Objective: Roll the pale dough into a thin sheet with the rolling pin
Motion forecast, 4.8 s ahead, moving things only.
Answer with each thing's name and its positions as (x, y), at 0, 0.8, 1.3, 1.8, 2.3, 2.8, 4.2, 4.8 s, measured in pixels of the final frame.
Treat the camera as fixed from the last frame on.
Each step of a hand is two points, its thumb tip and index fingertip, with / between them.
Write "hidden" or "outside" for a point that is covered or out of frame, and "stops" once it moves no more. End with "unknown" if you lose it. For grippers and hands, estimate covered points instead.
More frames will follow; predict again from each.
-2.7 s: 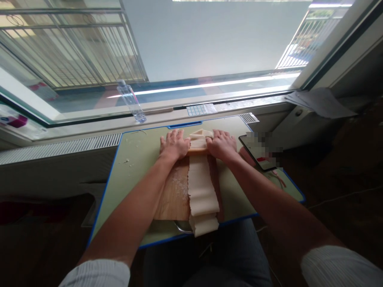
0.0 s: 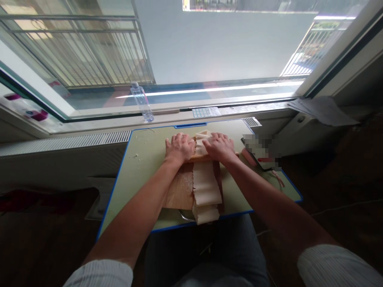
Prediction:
wooden rolling pin: (202, 159) (205, 161) (205, 153) (206, 164) (206, 154) (208, 145) (206, 148) (205, 145)
left hand: (192, 141)/(189, 137) (193, 147)/(190, 139) (199, 131)/(194, 126) (194, 155)/(191, 144) (198, 145)/(193, 137) (203, 129)/(198, 122) (201, 139)/(195, 132) (201, 132)/(196, 125)
right hand: (205, 140)/(211, 134) (207, 153)/(214, 146) (211, 137)/(218, 136) (205, 163)/(212, 153) (208, 148)/(216, 145) (210, 134)/(213, 135) (209, 139)/(215, 138) (207, 134)/(214, 130)

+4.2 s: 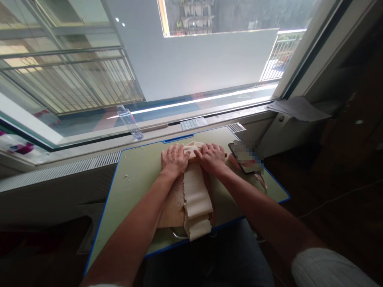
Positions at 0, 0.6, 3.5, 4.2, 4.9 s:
wooden rolling pin: (195, 159) (194, 156) (206, 153) (202, 157) (195, 164)
left hand: (189, 152)/(183, 144) (189, 144)/(183, 138) (192, 158)/(190, 148) (198, 187)/(190, 165) (192, 200)/(190, 185)
right hand: (196, 151)/(202, 148) (194, 146)/(201, 141) (218, 169)/(218, 168) (214, 172)/(215, 170) (211, 177)/(212, 175)

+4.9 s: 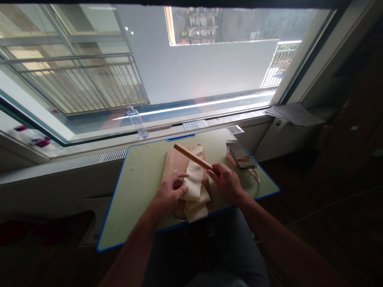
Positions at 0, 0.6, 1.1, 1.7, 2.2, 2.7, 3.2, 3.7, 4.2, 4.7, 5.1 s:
wooden rolling pin: (196, 159) (195, 176) (193, 164) (194, 171) (195, 168) (194, 158) (195, 163) (195, 161) (192, 153) (191, 152) (194, 154)
left hand: (191, 187)/(190, 176) (182, 165)/(181, 158) (185, 150)/(183, 145) (186, 158)/(184, 154) (185, 158)/(183, 152) (187, 141)/(184, 139) (190, 153)/(188, 149) (190, 155)/(185, 149) (186, 141)/(183, 138) (185, 139)/(183, 139) (189, 150)/(186, 145)
right hand: (209, 171)/(211, 170) (201, 177)/(206, 172) (200, 150)/(203, 149) (204, 160)/(208, 155) (204, 158)/(208, 153) (199, 140)/(206, 139) (203, 150)/(207, 148) (201, 155)/(205, 152) (196, 140)/(201, 138) (194, 139)/(200, 136) (200, 147)/(205, 148)

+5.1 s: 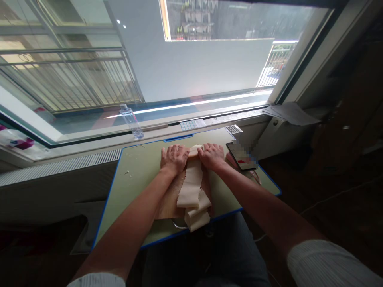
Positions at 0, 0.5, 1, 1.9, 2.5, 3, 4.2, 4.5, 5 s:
wooden rolling pin: (193, 155) (190, 152) (189, 149) (191, 166) (191, 152) (191, 154) (189, 166) (189, 165) (191, 178)
left hand: (188, 151)/(185, 146) (183, 143)/(181, 141) (182, 135)/(181, 135) (183, 163)/(184, 161) (186, 139)/(184, 135) (186, 142)/(184, 137) (182, 145)/(181, 142) (183, 143)/(181, 141) (183, 170)/(183, 162)
right hand: (199, 148)/(204, 148) (197, 142)/(199, 143) (191, 134)/(199, 134) (200, 162)/(202, 166) (196, 139)/(203, 135) (198, 143)/(204, 138) (193, 149)/(200, 145) (193, 146)/(201, 142) (196, 179)/(197, 172)

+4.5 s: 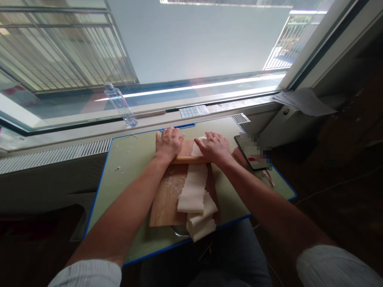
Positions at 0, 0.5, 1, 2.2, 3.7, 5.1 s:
wooden rolling pin: (191, 159) (193, 177) (201, 177) (189, 169) (188, 168) (186, 149)
long strip of pale dough: (194, 190) (194, 190) (193, 186) (192, 182) stops
left hand: (184, 134)/(181, 131) (184, 167)/(183, 157) (205, 143)/(200, 141) (179, 156)/(177, 150) (178, 162)/(174, 151) (178, 132)/(173, 126)
right hand: (196, 139)/(205, 134) (200, 179)/(201, 169) (220, 186)/(217, 179) (196, 172)/(198, 163) (195, 155)/(201, 144) (187, 126)/(197, 127)

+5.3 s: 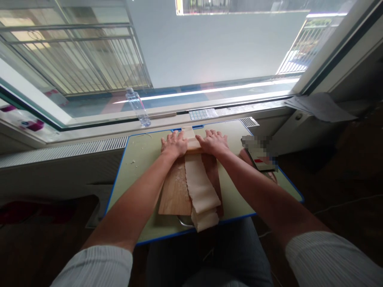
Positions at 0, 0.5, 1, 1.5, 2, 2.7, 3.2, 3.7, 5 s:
wooden rolling pin: (194, 151) (197, 167) (194, 156) (193, 149) (196, 161) (200, 173) (197, 164) (199, 169) (197, 162)
left hand: (187, 138)/(183, 131) (192, 168)/(185, 155) (188, 146)/(183, 140) (186, 131)/(181, 126) (190, 158)/(188, 149) (186, 165)/(184, 156) (186, 148)/(184, 139) (190, 160)/(187, 149) (188, 144)/(184, 137)
right hand: (197, 135)/(206, 132) (205, 158)/(213, 148) (198, 144)/(206, 138) (195, 130)/(204, 128) (203, 154)/(208, 145) (205, 165)/(203, 154) (197, 149)/(200, 138) (202, 159)/(206, 145) (193, 143)/(201, 134)

